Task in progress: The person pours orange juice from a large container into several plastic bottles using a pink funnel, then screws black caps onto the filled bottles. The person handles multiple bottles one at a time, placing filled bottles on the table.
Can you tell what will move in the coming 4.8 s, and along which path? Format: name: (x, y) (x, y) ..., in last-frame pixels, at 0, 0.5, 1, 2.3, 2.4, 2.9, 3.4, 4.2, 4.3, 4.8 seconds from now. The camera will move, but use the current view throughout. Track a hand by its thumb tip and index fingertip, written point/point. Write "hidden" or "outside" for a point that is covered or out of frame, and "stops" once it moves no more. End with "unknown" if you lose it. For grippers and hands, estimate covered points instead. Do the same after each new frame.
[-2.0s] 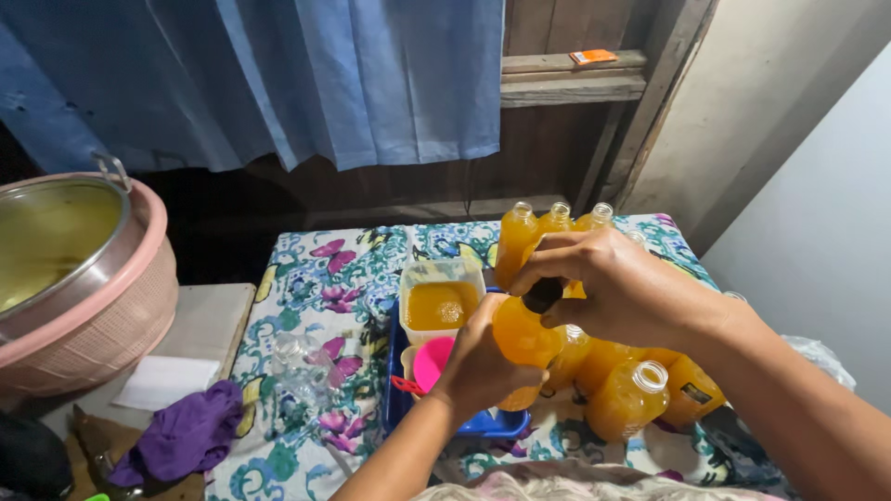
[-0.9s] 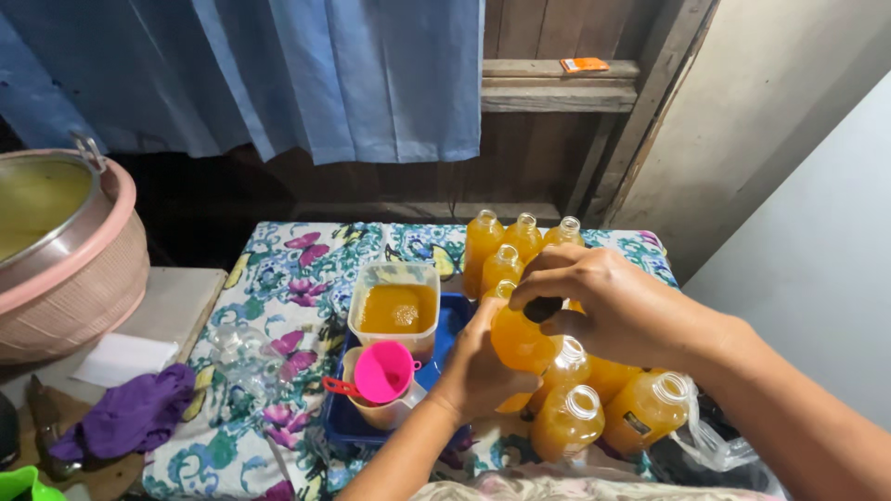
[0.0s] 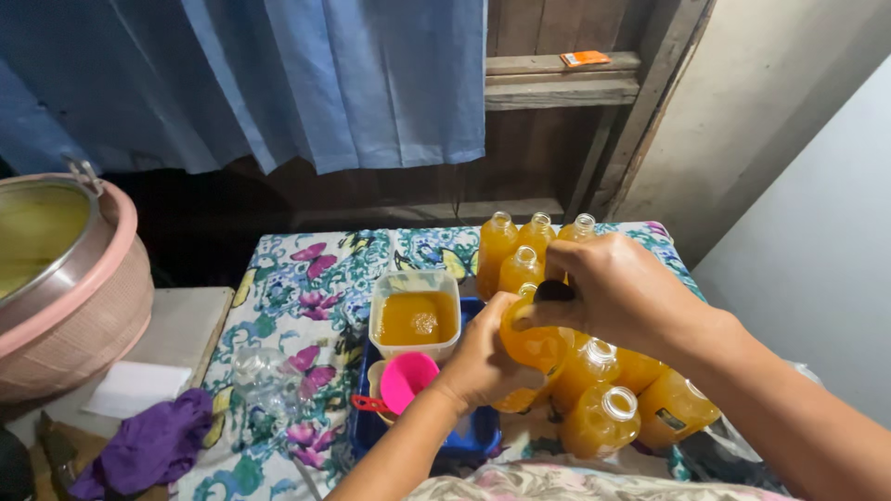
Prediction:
juice bottle with black cap: (533, 348) (510, 334) (500, 325) (490, 323) (487, 328) (482, 340) (482, 335) (495, 325) stops
black bottle cap: (553, 294) (528, 289) (513, 288) (508, 265) (502, 274) (503, 291) (503, 284) (522, 279) (519, 283) (510, 279)
left hand: (545, 378)/(536, 304) (520, 366)/(510, 299) (511, 359)/(508, 295) (473, 305)/(499, 306) (469, 312)/(491, 310) (474, 308)/(506, 311) (469, 308)/(497, 311) (473, 306)/(502, 310) stops
right hand: (528, 320)/(550, 276) (507, 313)/(529, 283) (509, 319)/(490, 287) (496, 300)/(482, 239) (502, 288)/(478, 244) (506, 298)/(489, 272) (497, 305)/(478, 265) (496, 313)/(497, 254) (491, 312)/(495, 261) (488, 299)/(497, 258)

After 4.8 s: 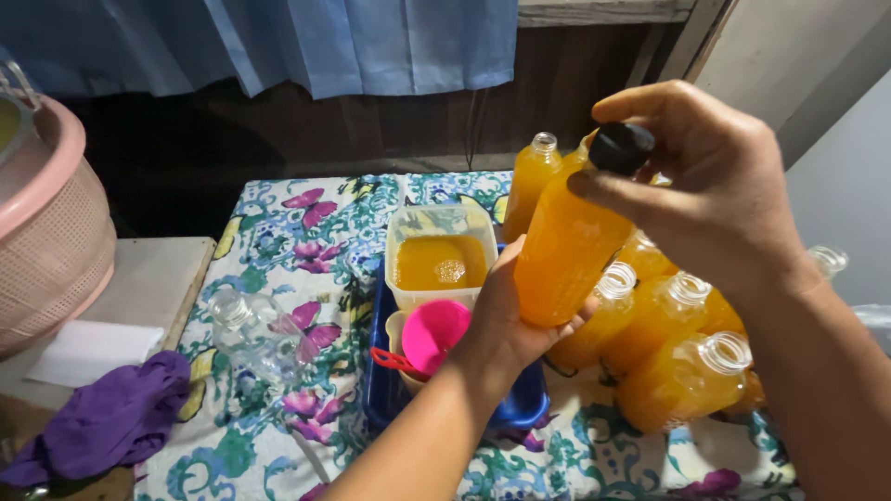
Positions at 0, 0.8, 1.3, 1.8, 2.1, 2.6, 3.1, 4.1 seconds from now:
juice bottle with black cap: (574, 239) (596, 291) (624, 398) (630, 419) (625, 399) (621, 419) (622, 402) (609, 417)
black bottle cap: (621, 147) (654, 218) (674, 350) (663, 369) (668, 368) (644, 355) (647, 345) (646, 370)
left hand: (533, 229)/(568, 232) (531, 283)/(572, 278) (576, 376)/(596, 340) (658, 433)/(608, 351) (663, 435)/(605, 350) (670, 447)/(629, 360) (669, 435)/(624, 366) (520, 473)/(506, 475)
right hand: (583, 183)/(597, 118) (615, 256)/(638, 198) (636, 382)/(661, 335) (628, 393)/(657, 356) (639, 388)/(660, 360) (640, 382)/(627, 354) (619, 387)/(662, 347) (656, 481)/(674, 474)

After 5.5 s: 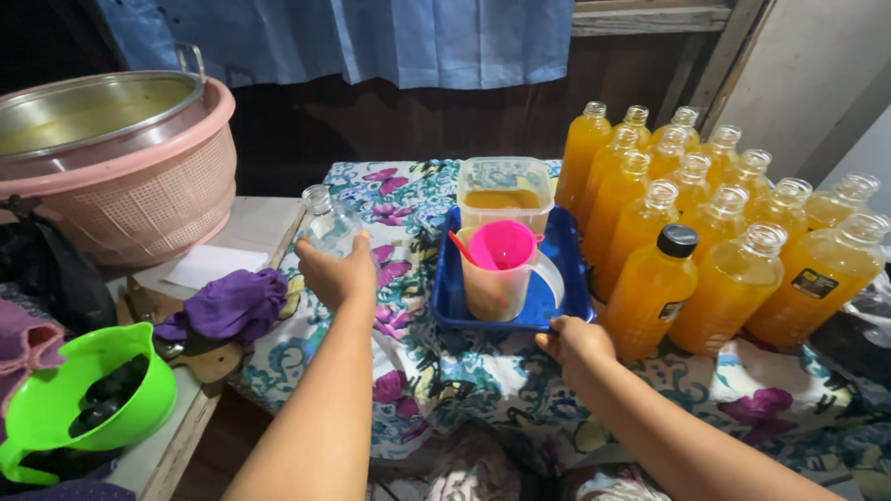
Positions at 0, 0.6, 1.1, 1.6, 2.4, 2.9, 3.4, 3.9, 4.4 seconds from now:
empty clear plastic bottle: (331, 234) (308, 231) (294, 218) (241, 228) (175, 243) (153, 240) (154, 226) (94, 224) (83, 254)
blue tray holding a jug, funnel and tub: (510, 276) (479, 272) (430, 273) (382, 278) (342, 281) stops
left hand: (365, 236)/(306, 240) (346, 231)/(282, 235) (333, 221)/(264, 222) (288, 231)/(211, 234) (231, 242)/(150, 252) (208, 237)/(116, 249) (205, 231)/(131, 243) (148, 229)/(63, 237) (136, 252)/(69, 268)
right hand: (555, 319)/(555, 326) (522, 313)/(525, 317) (474, 314)/(476, 320) (430, 318)/(431, 328) (383, 316)/(389, 323) (390, 326)/(393, 325) (270, 348)/(246, 310) (237, 354)/(218, 309) (232, 364)/(218, 317)

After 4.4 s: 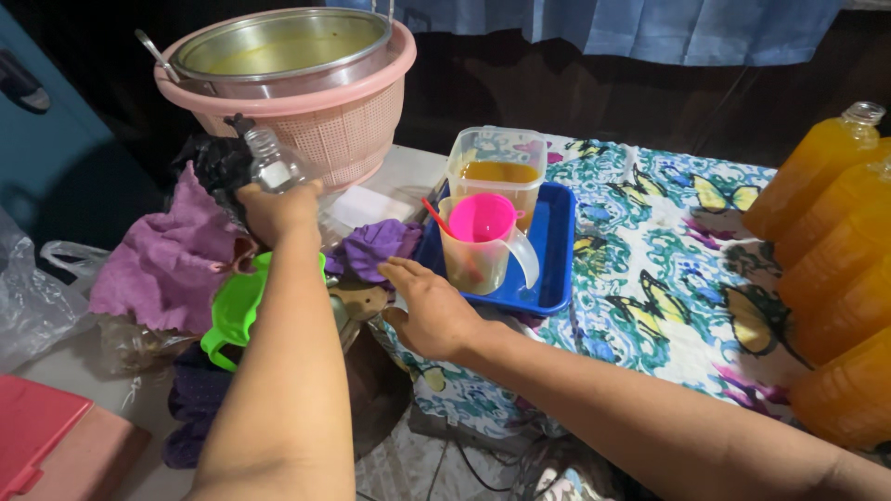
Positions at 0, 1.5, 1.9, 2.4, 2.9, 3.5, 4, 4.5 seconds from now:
juice bottle with black cap: (852, 397) (852, 397) (852, 397) (852, 397) (852, 397) (852, 397) outside (736, 302)
black bottle cap: outside outside outside outside outside outside outside (766, 235)
empty clear plastic bottle: (283, 177) (338, 191) (377, 248) (363, 241) (350, 235) stops
left hand: (319, 184)/(266, 186) (361, 177)/(310, 175) (385, 210)/(348, 194) (409, 182)/(379, 161) (657, 259)/(637, 220) (864, 372)/(838, 299) (764, 399)/(733, 328) (696, 421)/(654, 329)
right hand: (391, 314)/(385, 265) (396, 314)/(392, 268) (401, 312)/(395, 273) (442, 317)/(438, 268) (658, 330)/(688, 258) outside (855, 377)/outside (716, 324)/(778, 292)

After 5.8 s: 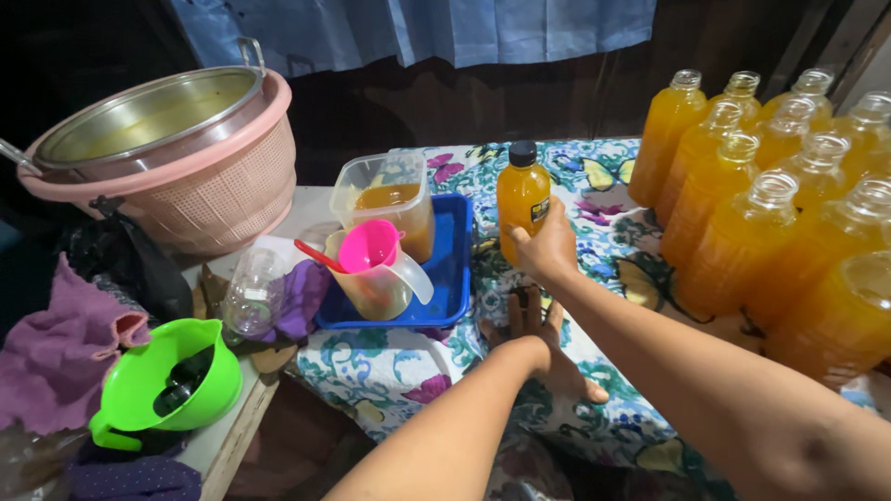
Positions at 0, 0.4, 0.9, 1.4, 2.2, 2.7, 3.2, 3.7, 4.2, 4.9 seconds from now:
uncapped juice bottle: (734, 250) (734, 250) (734, 250) (759, 242) (741, 254) (648, 283) (626, 290) stops
uncapped juice bottle: (833, 320) (833, 320) (833, 320) (833, 320) (872, 311) (797, 318) (727, 321) (754, 299) (756, 283) (766, 280)
left hand: (597, 409)/(554, 291) (603, 404)/(553, 286) (617, 390)/(567, 303) (777, 274)/(713, 221) (772, 270)/(716, 219) (680, 294)/(627, 243) (654, 307)/(605, 247) (665, 290)/(605, 225) stops
right hand: (512, 228)/(548, 197) (531, 254)/(577, 224) (714, 291)/(777, 258) (887, 317)/outside (824, 308)/outside (754, 325)/(860, 283) (687, 335)/(765, 272) (709, 323)/(761, 214) (709, 311)/(725, 199) (721, 311)/(722, 194)

